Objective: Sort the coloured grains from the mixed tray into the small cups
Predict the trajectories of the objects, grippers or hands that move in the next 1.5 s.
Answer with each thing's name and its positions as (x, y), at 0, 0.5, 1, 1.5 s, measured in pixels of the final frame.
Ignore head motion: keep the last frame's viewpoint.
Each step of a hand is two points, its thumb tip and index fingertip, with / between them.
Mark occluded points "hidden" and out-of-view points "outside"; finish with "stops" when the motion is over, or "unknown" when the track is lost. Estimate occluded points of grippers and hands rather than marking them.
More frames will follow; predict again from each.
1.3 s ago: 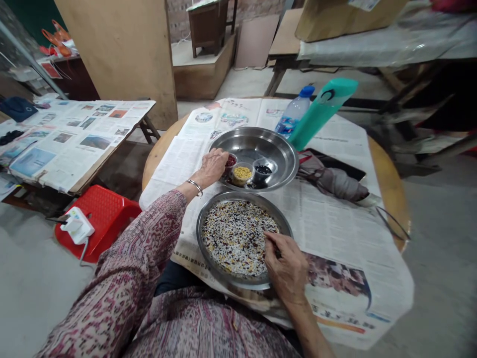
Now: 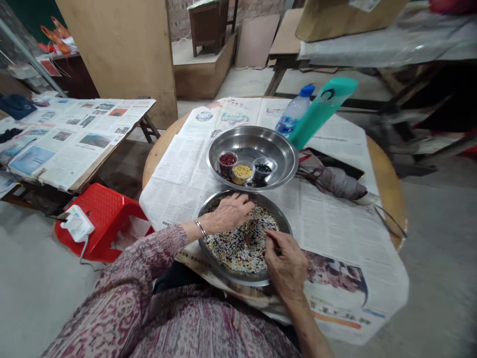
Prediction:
left hand: (253, 219)/(253, 210) (241, 231)/(243, 231) (244, 231)/(249, 232) (250, 253)/(256, 253)

